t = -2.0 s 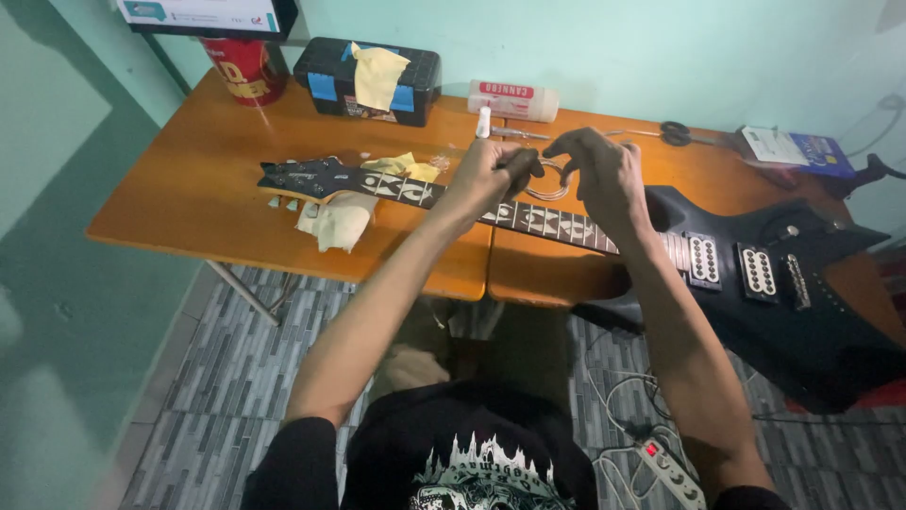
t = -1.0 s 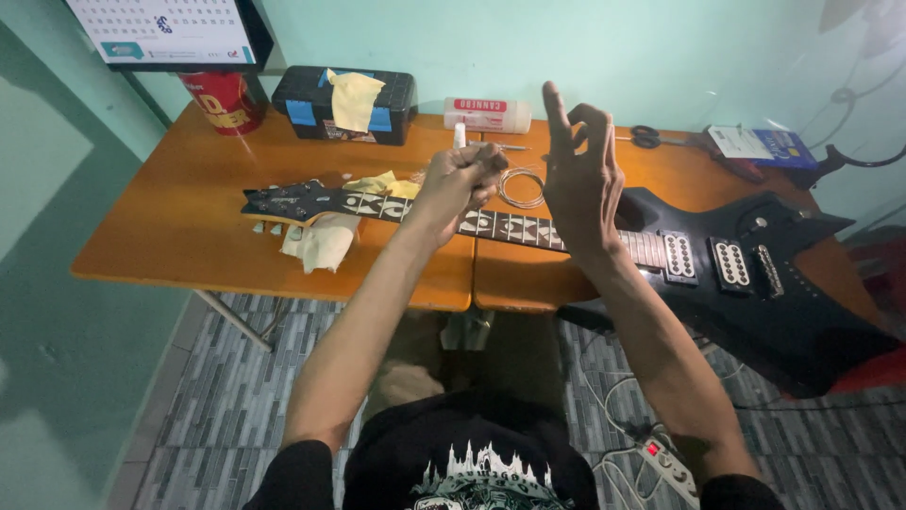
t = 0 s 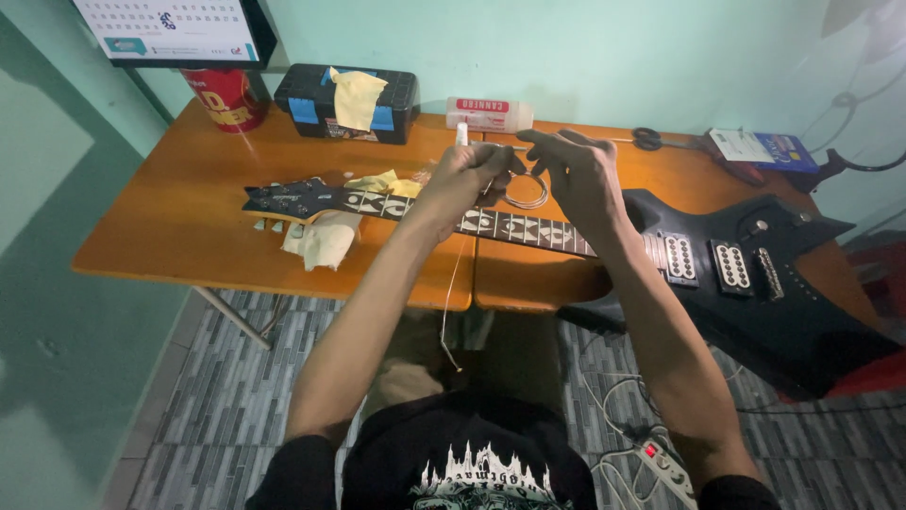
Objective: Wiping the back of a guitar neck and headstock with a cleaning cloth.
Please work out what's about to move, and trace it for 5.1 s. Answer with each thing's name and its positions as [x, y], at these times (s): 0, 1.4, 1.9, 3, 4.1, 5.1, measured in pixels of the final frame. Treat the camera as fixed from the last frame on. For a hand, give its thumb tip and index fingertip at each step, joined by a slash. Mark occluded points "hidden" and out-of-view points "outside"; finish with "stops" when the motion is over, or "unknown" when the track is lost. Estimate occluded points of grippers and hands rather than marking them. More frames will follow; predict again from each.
thin metal guitar string: [495, 177] [491, 162] [503, 174] [522, 181] [516, 185] [512, 176]
left hand: [508, 156]/[516, 169] [482, 135]/[498, 157] [494, 148]/[511, 154] [531, 189]/[533, 211] [508, 198]/[527, 201] [505, 168]/[513, 185]
right hand: [548, 144]/[521, 140] [631, 125]/[613, 119] [548, 167]/[537, 169] [536, 183]/[536, 171] [593, 158]/[598, 155] [550, 159]/[539, 167]

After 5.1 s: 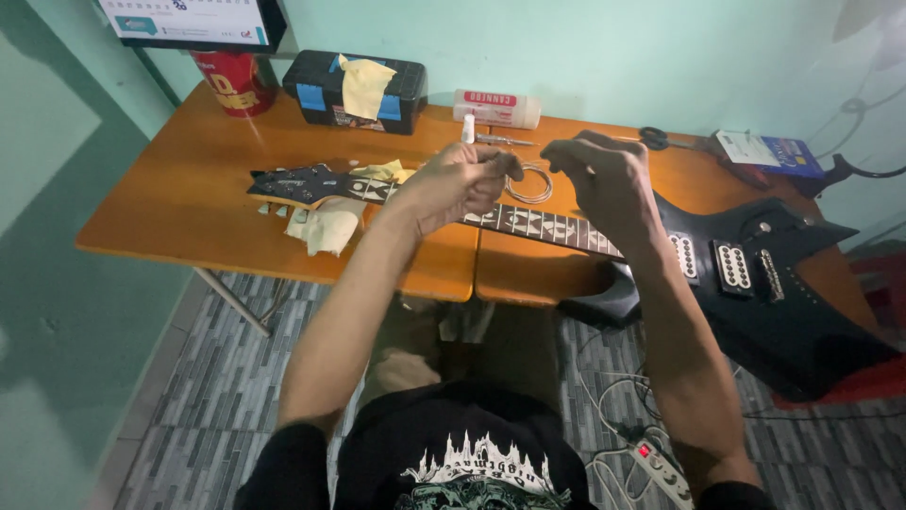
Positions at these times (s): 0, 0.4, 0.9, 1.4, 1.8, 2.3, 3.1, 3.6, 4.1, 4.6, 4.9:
thin metal guitar string: [518, 167] [475, 138] [533, 174] [522, 174] [485, 174] [476, 195] [535, 182] [532, 188] stops
left hand: [512, 159]/[519, 176] [463, 116]/[473, 127] [542, 166]/[545, 196] [536, 157]/[525, 191] [484, 123]/[503, 139] [457, 106]/[475, 133] [527, 175]/[534, 202] [529, 163]/[538, 190] [523, 163]/[529, 181] [515, 170]/[521, 191] [526, 158]/[524, 189]
right hand: [557, 153]/[545, 160] [664, 141]/[653, 145] [552, 171]/[549, 170] [550, 174]/[544, 163] [556, 181]/[612, 148] [487, 277]/[485, 289] [550, 184]/[547, 147] [592, 168]/[567, 166] [555, 184]/[564, 173] [549, 183]/[534, 188] [584, 166]/[553, 172]

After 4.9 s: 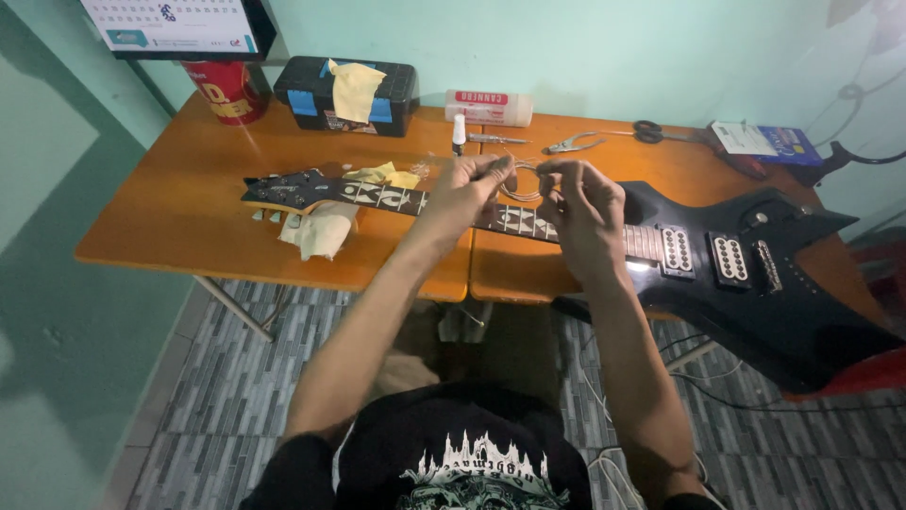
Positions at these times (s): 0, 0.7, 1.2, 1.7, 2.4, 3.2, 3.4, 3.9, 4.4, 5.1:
thin metal guitar string: [515, 184] [523, 184] [517, 183] [516, 184] [516, 186] [501, 185] [506, 187] [512, 193] [512, 195] [510, 204]
left hand: [513, 155]/[512, 187] [520, 175]/[526, 199] [510, 165]/[513, 188] [513, 172]/[515, 203] [516, 177]/[515, 209] [489, 153]/[505, 184] [500, 157]/[510, 190] [508, 168]/[514, 199] [499, 179]/[511, 201] [516, 185]/[514, 205]
right hand: [573, 161]/[542, 168] [537, 177]/[552, 145] [537, 178]/[527, 161] [527, 176]/[547, 151] [551, 207]/[513, 193] [529, 197]/[551, 151] [536, 197]/[517, 182] [551, 168]/[524, 181] [548, 181]/[533, 153] [526, 177]/[515, 190]

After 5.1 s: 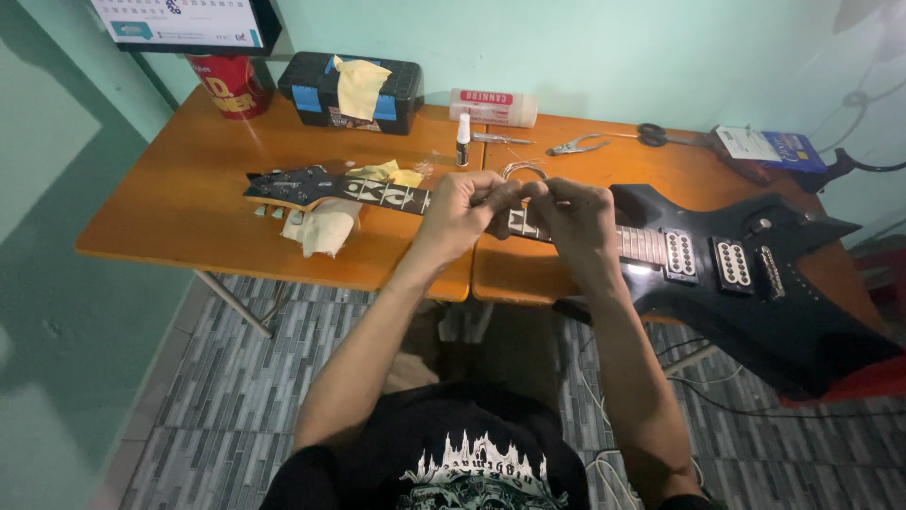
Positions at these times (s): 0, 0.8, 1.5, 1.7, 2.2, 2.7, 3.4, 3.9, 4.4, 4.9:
thin metal guitar string: [515, 205] [502, 219] [507, 236] [509, 234] [508, 230] [510, 230] [505, 236] [513, 234] [510, 240] [509, 250]
left hand: [521, 186]/[519, 207] [480, 152]/[491, 177] [512, 211]/[521, 199] [509, 201]/[534, 177] [487, 194]/[524, 182] [484, 196]/[523, 194] [503, 204]/[496, 190] [498, 202]/[496, 191] [512, 213]/[515, 197] [513, 252]/[520, 213]
right hand: [532, 178]/[520, 191] [543, 200]/[550, 172] [530, 219]/[544, 177] [531, 222]/[529, 187] [538, 224]/[556, 201] [544, 197]/[535, 179] [542, 216]/[531, 211] [555, 199]/[564, 193] [508, 226]/[509, 232] [528, 223]/[512, 242]

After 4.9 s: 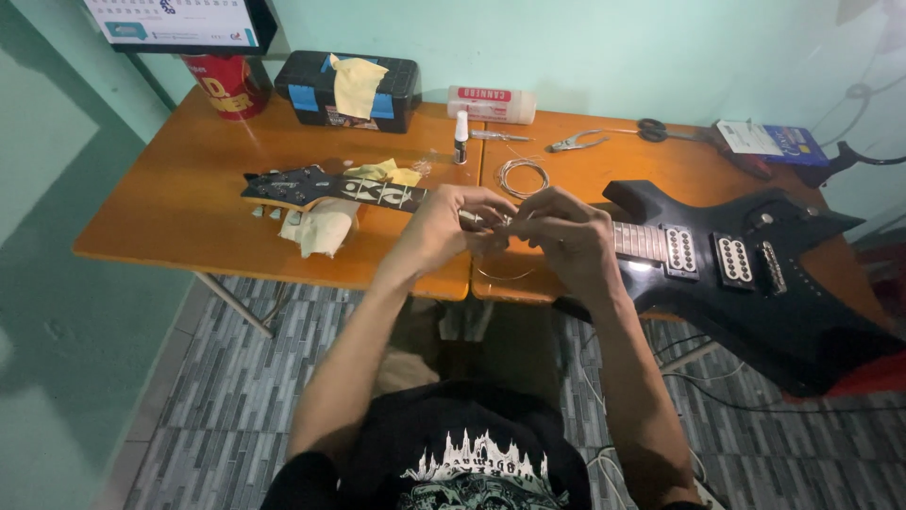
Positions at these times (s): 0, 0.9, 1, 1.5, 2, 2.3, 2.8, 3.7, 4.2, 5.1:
thin metal guitar string: [508, 245] [509, 242] [508, 243] [506, 237] [508, 251] [508, 251] [512, 243] [514, 258] [511, 257] [525, 271]
left hand: [513, 248]/[519, 208] [500, 212]/[534, 211] [498, 216]/[536, 214] [507, 209]/[499, 184] [508, 244]/[514, 232] [508, 229]/[513, 191] [493, 235]/[496, 158] [496, 253]/[493, 235] [495, 232]/[480, 213] [496, 284]/[517, 287]
right hand: [527, 218]/[511, 237] [538, 210]/[520, 213] [537, 216]/[522, 218] [533, 218]/[532, 216] [537, 215]/[511, 224] [533, 212]/[520, 214] [538, 220]/[529, 205] [517, 235]/[504, 238] [530, 233]/[513, 229] [536, 242]/[522, 238]

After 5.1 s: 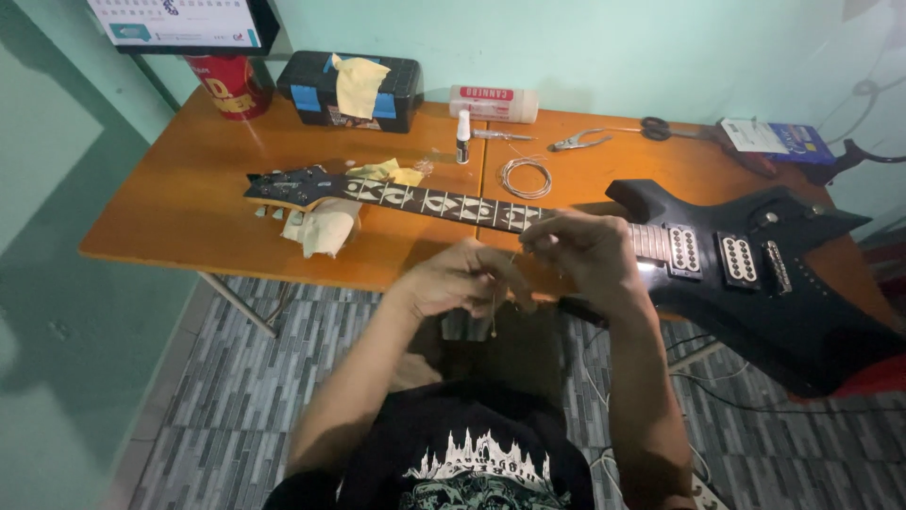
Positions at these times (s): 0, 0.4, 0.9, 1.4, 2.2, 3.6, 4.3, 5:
thin metal guitar string: [527, 269] [532, 266] [521, 247] [529, 263] [528, 260] [538, 172] [547, 181] [538, 186]
left hand: [498, 282]/[519, 285] [532, 276]/[520, 274] [491, 239]/[493, 227] [506, 275]/[508, 274] [506, 267]/[510, 268] [452, 256]/[461, 252] [449, 256]/[457, 253] [460, 236]/[463, 247]
right hand: [538, 240]/[524, 236] [540, 236]/[523, 231] [551, 230]/[540, 221] [553, 232]/[540, 221] [553, 224]/[547, 214] [539, 164]/[543, 160] [570, 165]/[574, 155] [546, 184]/[550, 176]

